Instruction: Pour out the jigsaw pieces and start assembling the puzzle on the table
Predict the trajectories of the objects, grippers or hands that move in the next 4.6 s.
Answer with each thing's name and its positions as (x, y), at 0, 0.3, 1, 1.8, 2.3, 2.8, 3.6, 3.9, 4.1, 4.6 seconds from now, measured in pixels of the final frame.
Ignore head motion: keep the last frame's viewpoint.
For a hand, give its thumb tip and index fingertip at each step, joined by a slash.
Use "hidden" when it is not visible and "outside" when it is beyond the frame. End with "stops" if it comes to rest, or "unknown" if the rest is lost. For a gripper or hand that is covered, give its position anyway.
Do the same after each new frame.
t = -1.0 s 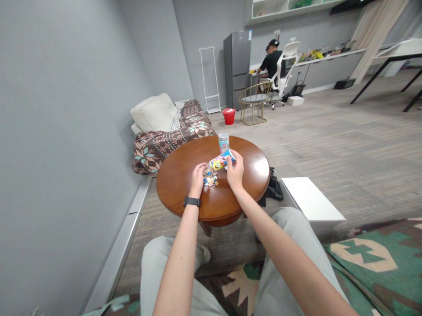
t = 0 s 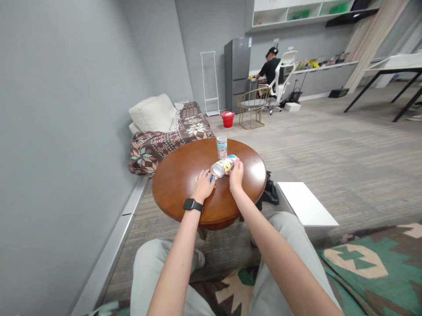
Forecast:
left hand: (214, 179)/(214, 173) (212, 176)/(210, 166) (210, 173)/(210, 166) (215, 178)/(214, 170) (204, 173)/(203, 166) (201, 171)/(201, 168) (216, 181)/(214, 171) (211, 178)/(210, 172) (207, 174)/(206, 172) (206, 171)/(207, 167)

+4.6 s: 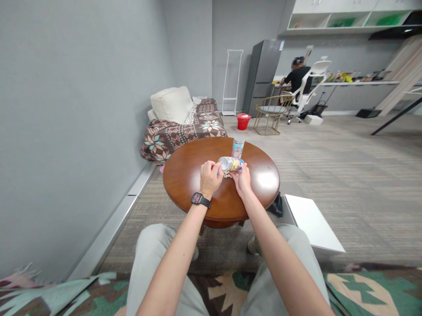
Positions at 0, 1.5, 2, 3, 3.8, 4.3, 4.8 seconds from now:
left hand: (219, 168)/(221, 164) (229, 172)/(224, 172) (222, 172)/(225, 169) (223, 169)/(220, 172) (222, 168)/(219, 166) (217, 169)/(216, 169) (219, 171)/(219, 173)

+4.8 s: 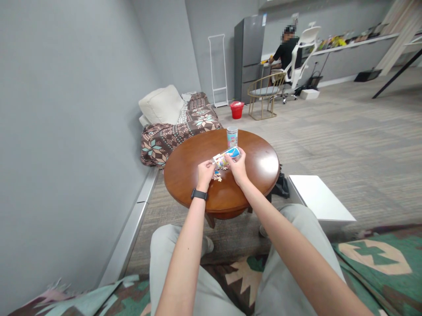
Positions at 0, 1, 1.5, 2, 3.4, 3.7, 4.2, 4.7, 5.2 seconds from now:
clear plastic puzzle jar: (227, 157) (230, 158) (229, 158) (239, 158) (248, 146) stops
cartoon reference picture sheet: (227, 157) (229, 158) (227, 159) (217, 159) (209, 155) (211, 154) (218, 158) (220, 159) (217, 157)
left hand: (217, 164)/(217, 167) (218, 163)/(219, 163) (213, 163)/(214, 163) (206, 160)/(207, 162) (197, 161)/(201, 162) (199, 160)/(199, 156) (211, 164)/(211, 159) (202, 161)/(207, 154) (200, 159)/(200, 156)
right hand: (225, 155)/(237, 147) (231, 152)/(239, 155) (234, 152)/(240, 155) (244, 150)/(244, 150) (246, 156)/(254, 142) (226, 161)/(226, 152) (218, 159)/(219, 158) (221, 158)/(226, 157) (227, 157)/(228, 156)

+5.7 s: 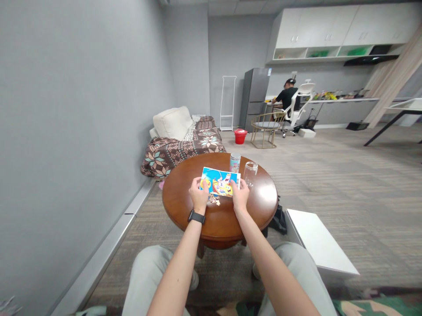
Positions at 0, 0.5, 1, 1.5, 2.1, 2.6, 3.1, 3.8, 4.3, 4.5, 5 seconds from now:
cartoon reference picture sheet: (220, 183) (220, 183) (218, 182) (224, 180) (223, 179) (218, 177) (209, 181) (199, 186) stops
pile of jigsaw pieces: (214, 200) (214, 200) (214, 200) (214, 200) (214, 200) (214, 200) (214, 200) (214, 200) (223, 192) stops
left hand: (205, 180)/(203, 180) (205, 181)/(205, 179) (206, 180)/(203, 176) (213, 182)/(210, 178) (211, 183)/(209, 177) (206, 180)/(204, 177) unknown
right hand: (231, 180)/(232, 181) (231, 180)/(227, 183) (222, 184)/(226, 180) (231, 180)/(232, 180) (234, 179)/(234, 180) (234, 180)/(234, 181) (233, 184)/(233, 184) (229, 187)/(226, 183) (204, 202)/(201, 195) (207, 197)/(207, 194) (210, 195)/(209, 195)

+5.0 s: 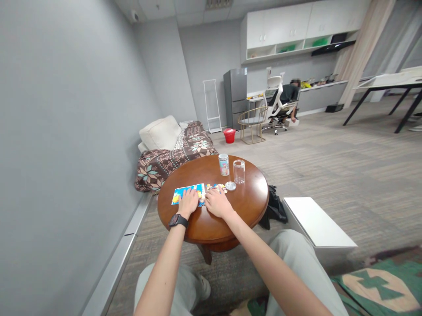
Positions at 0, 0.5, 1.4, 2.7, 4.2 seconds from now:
left hand: (195, 194)/(196, 191) (199, 192)/(201, 196) (204, 205)/(209, 201) (199, 195)/(202, 197) (205, 199)/(211, 197)
right hand: (204, 199)/(204, 200) (218, 192)/(218, 185) (215, 195)/(214, 188) (214, 200)/(207, 193) (219, 197)/(216, 190)

